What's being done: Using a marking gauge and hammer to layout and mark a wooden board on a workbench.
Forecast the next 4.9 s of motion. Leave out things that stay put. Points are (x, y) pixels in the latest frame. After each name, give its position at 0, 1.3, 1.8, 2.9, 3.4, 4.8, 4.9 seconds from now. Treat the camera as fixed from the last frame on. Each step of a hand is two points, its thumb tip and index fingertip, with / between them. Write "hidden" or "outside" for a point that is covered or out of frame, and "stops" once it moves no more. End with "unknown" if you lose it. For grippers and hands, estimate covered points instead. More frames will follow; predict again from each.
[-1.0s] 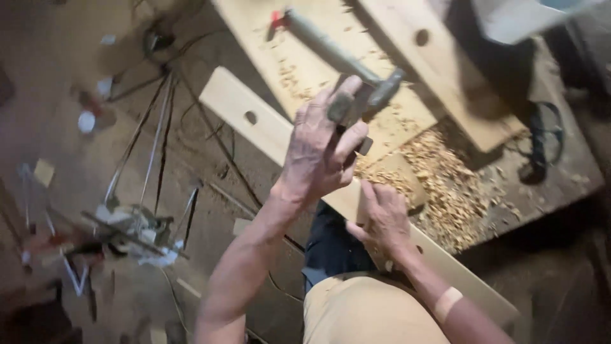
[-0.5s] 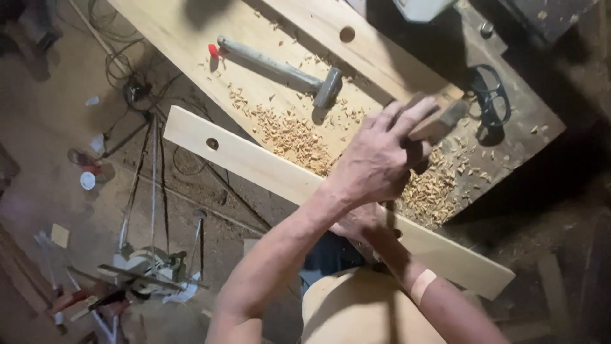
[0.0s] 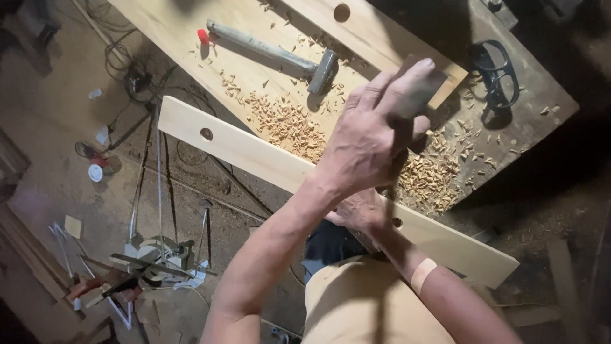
long pale wooden board with two holes: (310, 180) (318, 200) (313, 199) (313, 194) (307, 190) (301, 187) (303, 184)
wooden marking gauge: (409, 110) (289, 209) (274, 200) (251, 184) (228, 180) (367, 270) (358, 261)
left hand: (401, 133)/(414, 124) (293, 216)/(286, 214) (282, 210)/(275, 210) (257, 193)/(251, 194) (234, 191)/(228, 191) (382, 275)/(371, 275) (371, 265)/(361, 265)
right hand: (322, 210)/(320, 175) (337, 235)/(346, 195) (344, 235)/(349, 196) (343, 232)/(350, 194) (334, 228)/(340, 190) (407, 299)/(411, 249) (407, 298)/(411, 248)

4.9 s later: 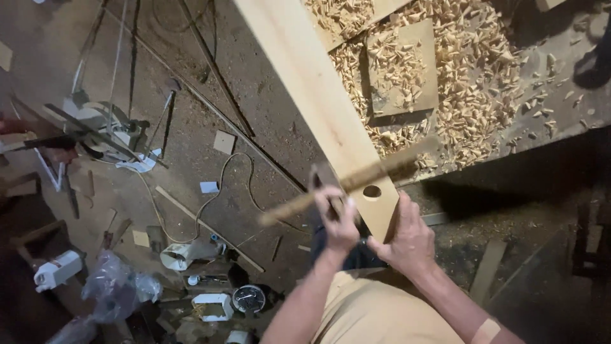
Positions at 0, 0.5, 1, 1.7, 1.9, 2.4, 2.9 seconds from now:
long pale wooden board with two holes: (305, 76) (317, 87) (323, 79) (298, 72) (293, 75) (304, 80) (310, 105)
wooden marking gauge: (339, 187) (351, 202) (339, 171) (300, 118) (324, 162) (298, 124) outside
left hand: (351, 196)/(340, 192) (362, 211)/(349, 215) (349, 191)/(340, 189) (311, 138)/(304, 136) (329, 168)/(322, 166) (304, 129)/(292, 124) outside
right hand: (372, 243)/(402, 193) (375, 239)/(405, 192) (374, 237)/(407, 184) (379, 235)/(406, 184) (381, 235)/(407, 182) (383, 237)/(411, 185) (409, 240)/(429, 186)

